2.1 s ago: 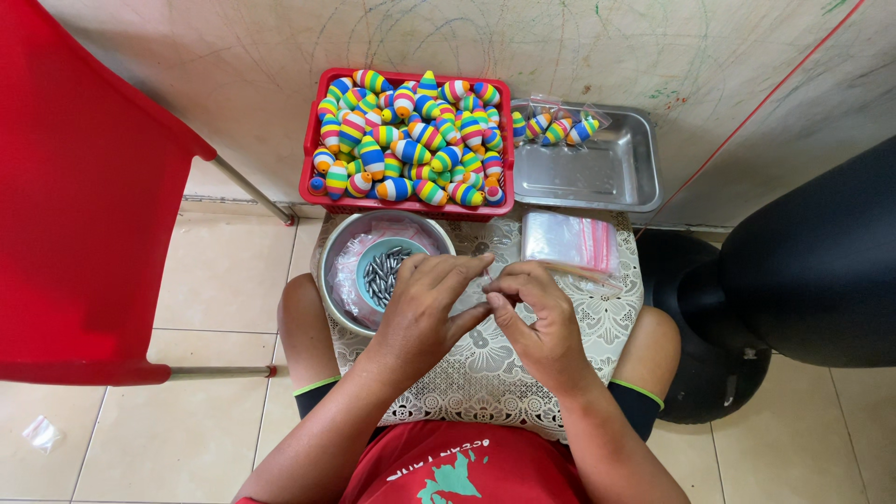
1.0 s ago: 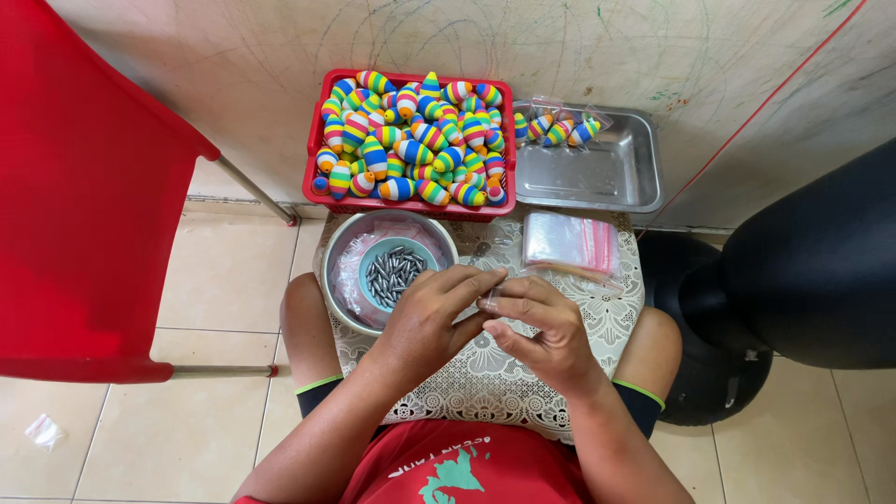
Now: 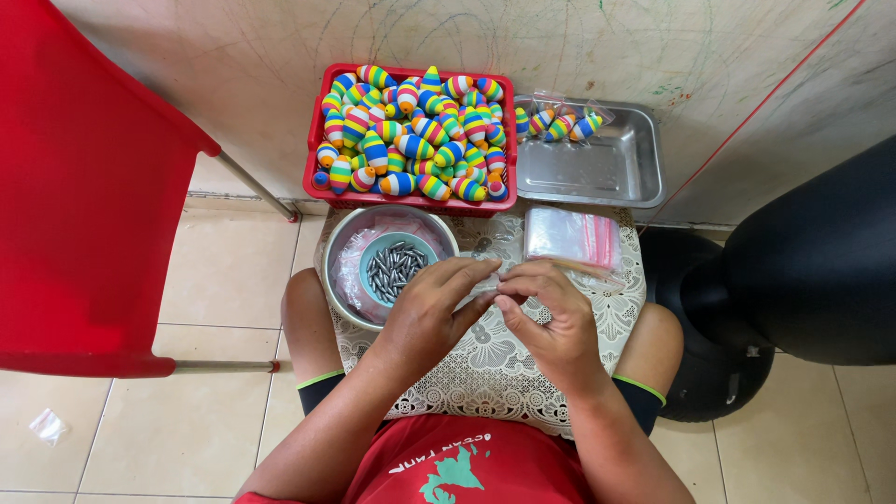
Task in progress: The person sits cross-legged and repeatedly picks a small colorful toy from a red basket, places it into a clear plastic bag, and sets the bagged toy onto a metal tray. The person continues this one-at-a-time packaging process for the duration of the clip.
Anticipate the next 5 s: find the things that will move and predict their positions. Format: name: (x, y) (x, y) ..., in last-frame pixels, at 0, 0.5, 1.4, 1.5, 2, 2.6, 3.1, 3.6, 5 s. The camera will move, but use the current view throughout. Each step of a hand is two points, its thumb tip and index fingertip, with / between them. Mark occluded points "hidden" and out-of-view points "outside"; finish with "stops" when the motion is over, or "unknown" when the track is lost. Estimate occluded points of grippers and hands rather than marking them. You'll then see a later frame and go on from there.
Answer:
small clear zip bag: (490, 283) (483, 280) (393, 267) (372, 262) (359, 267) (397, 273) (408, 277) stops
left hand: (499, 293)/(503, 263) (492, 307)/(480, 238) (418, 269)/(404, 239) (391, 261)/(378, 230) (382, 270)/(367, 241) (426, 281)/(411, 244) (433, 288)/(422, 252) stops
right hand: (499, 294)/(499, 287) (513, 292)/(512, 293) (531, 288)/(526, 269) (532, 286)/(529, 270) (516, 290)/(513, 279) (495, 246)/(498, 233) (415, 193)/(416, 175) (342, 194)/(328, 155) (441, 142)/(453, 113)

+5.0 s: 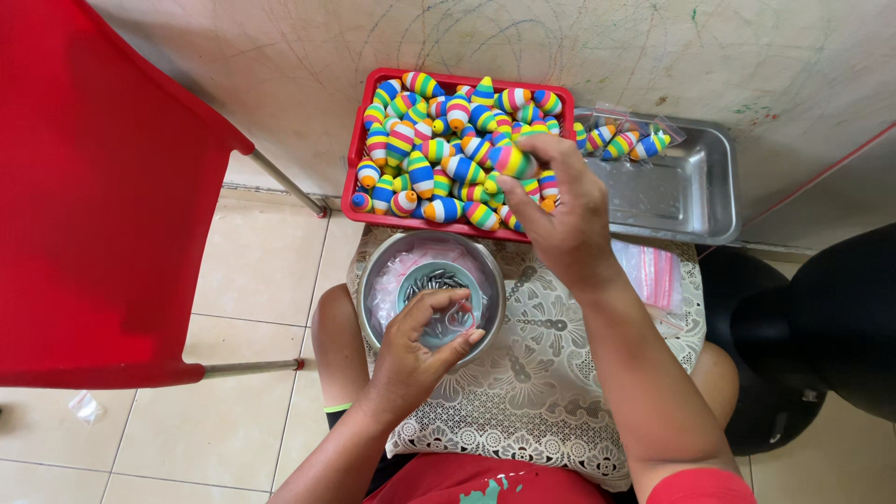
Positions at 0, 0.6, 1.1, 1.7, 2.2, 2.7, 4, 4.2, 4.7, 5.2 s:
small clear zip bag: (449, 322) (496, 330) (534, 346) (535, 339) (543, 333) (543, 333) (546, 336) (548, 332) stops
rainbow-striped oval toy: (512, 161) (599, 286) (571, 334) (556, 330) (541, 336) (526, 346) (532, 351) (534, 342) (538, 335) (544, 343)
left hand: (478, 332)/(468, 297) (537, 346)/(516, 285) (565, 358)/(561, 310) (563, 350)/(559, 309) (553, 340)/(559, 309) (551, 339)/(568, 306) (551, 357)/(541, 331) (540, 331)/(540, 318) (533, 321)/(531, 310) (554, 333)/(554, 327)
right hand: (503, 180)/(520, 149) (608, 307)/(608, 268) (583, 357)/(596, 327) (578, 349)/(589, 324) (542, 352)/(567, 331) (545, 346)/(543, 339) (586, 348)/(571, 357) (590, 349)/(577, 358) (572, 335)/(559, 325) (576, 330)/(558, 321)

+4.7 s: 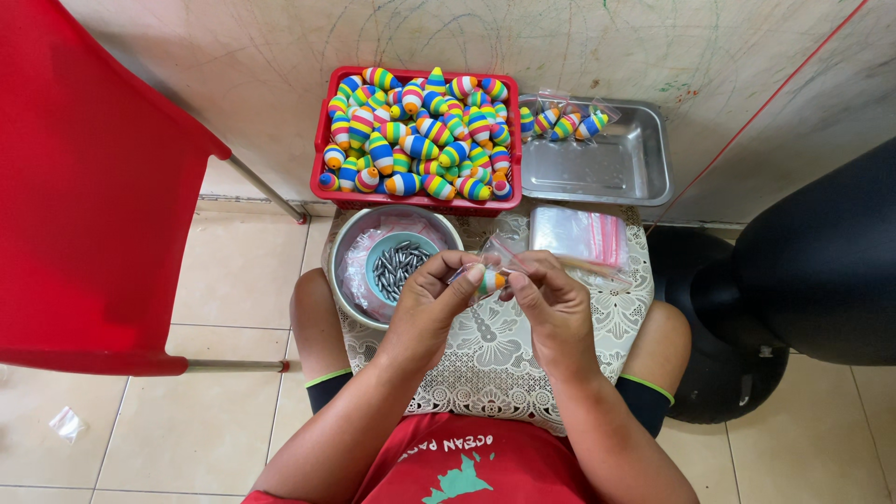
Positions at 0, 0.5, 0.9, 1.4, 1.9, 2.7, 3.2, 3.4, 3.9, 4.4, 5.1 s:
small clear zip bag: (493, 269) (496, 272) (497, 273) (496, 276) (500, 283) (498, 282) (513, 276) (517, 275) (529, 267) stops
rainbow-striped oval toy: (486, 280) (491, 286) (489, 283) (489, 287) (497, 297) (492, 298) (512, 292) (516, 291) (532, 283) (531, 283) (527, 289)
left hand: (480, 268)/(480, 262) (498, 276)/(499, 272) (487, 272)/(494, 267) (482, 264)/(498, 262) (500, 283)/(500, 266) (493, 273)/(492, 278) (493, 277)/(475, 280) (498, 284)/(479, 285) (498, 287)/(492, 282) (504, 281)/(477, 293) (507, 285)/(472, 289)
right hand: (514, 276)/(503, 270) (517, 272)/(502, 265) (519, 273)/(503, 265) (517, 274)/(499, 268) (521, 277)/(503, 276) (509, 278)/(498, 281) (531, 271)/(522, 265) (536, 271)/(526, 264) (553, 260)/(540, 256) stops

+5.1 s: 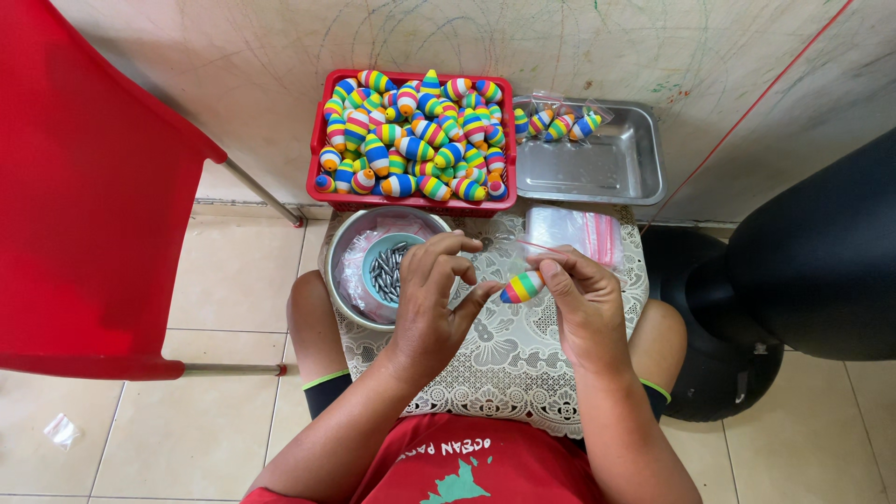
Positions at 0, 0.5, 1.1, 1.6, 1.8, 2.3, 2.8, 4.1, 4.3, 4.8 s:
small clear zip bag: (521, 270) (518, 272) (512, 277) (506, 279) (503, 277) (503, 279) (504, 279) (502, 288) stops
rainbow-striped oval toy: (522, 287) (518, 289) (511, 290) (503, 293) (499, 291) (500, 291) (502, 287) (502, 301) (502, 303) (493, 301)
left hand: (502, 283)/(467, 287) (491, 268)/(487, 262) (512, 278)/(506, 279) (505, 282)/(505, 280) (494, 272)/(498, 271) (507, 273)/(503, 273) (504, 272)/(498, 275) (501, 277)/(498, 282) (504, 279)/(499, 284) (493, 265)/(492, 273)
right hand: (544, 263)/(533, 259) (538, 265)/(525, 263) (528, 269)/(513, 268) (519, 269)/(505, 270) (521, 272)/(507, 275) (520, 279)/(512, 272) (516, 282)/(515, 268) (507, 288)/(507, 291) stops

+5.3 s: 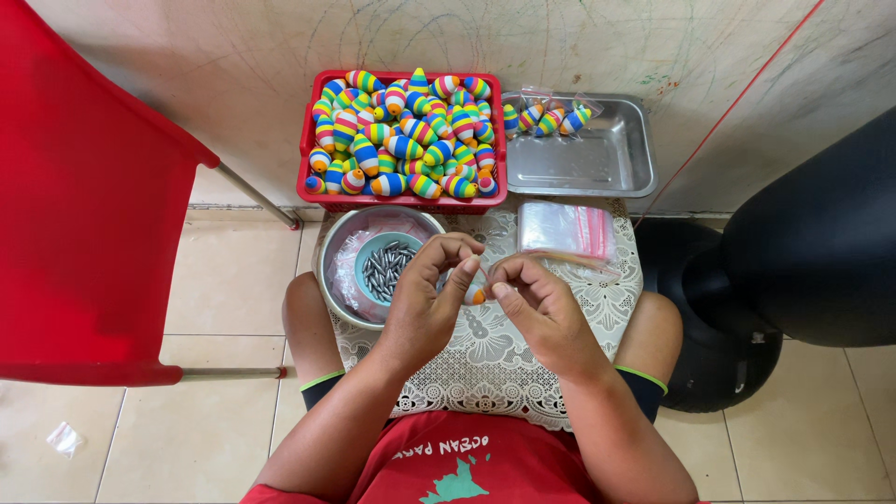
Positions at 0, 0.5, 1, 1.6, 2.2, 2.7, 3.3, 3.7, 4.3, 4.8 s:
small clear zip bag: (479, 281) (474, 275) (475, 270) (485, 265) (488, 263) (492, 259) (508, 260) (623, 175) (606, 119) (601, 115)
rainbow-striped oval toy: (472, 294) (467, 286) (465, 281) (481, 276) (483, 272) (491, 267) (505, 270) (623, 181) (602, 128) (596, 123)
left hand: (473, 258)/(471, 266) (464, 251)/(464, 259) (460, 248)/(458, 254) (470, 273)/(472, 263) (471, 270)/(473, 259) (455, 256)/(463, 251) (467, 266)/(458, 235) (524, 330)/(527, 309) (518, 317)/(523, 304) (517, 316)/(521, 302)
right hand: (497, 287)/(493, 296) (497, 284)/(495, 296) (499, 279)/(494, 268) (504, 269)/(499, 267) (515, 260)/(508, 258) (527, 255)/(519, 254) (530, 256)/(524, 257) (649, 170)/(645, 170) (625, 120)/(616, 116) (604, 120)/(620, 106)

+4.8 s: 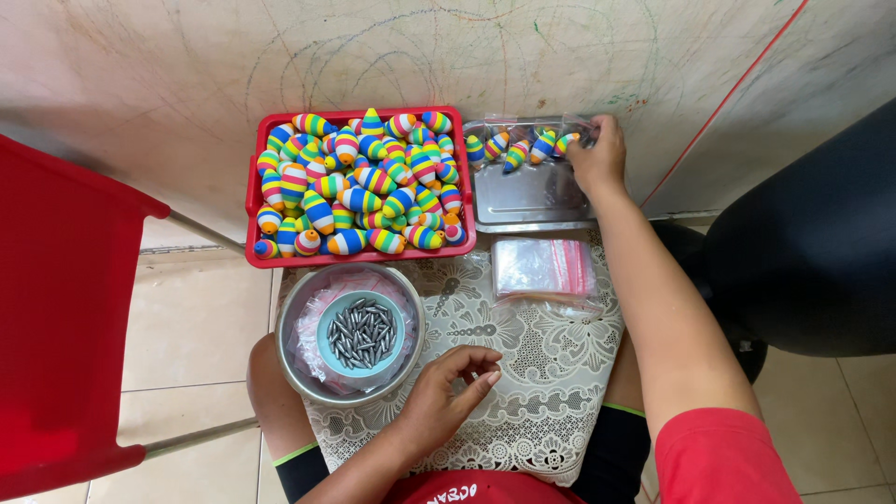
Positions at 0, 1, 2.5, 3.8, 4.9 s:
left hand: (498, 376)/(501, 358) (501, 383)/(504, 367) (505, 394)/(508, 376) (504, 404)/(507, 385) (501, 405)/(503, 387)
right hand: (574, 141)/(590, 125) (514, 159)/(535, 170) (547, 157)/(567, 146) (514, 158)/(533, 163) (478, 162)/(491, 168)

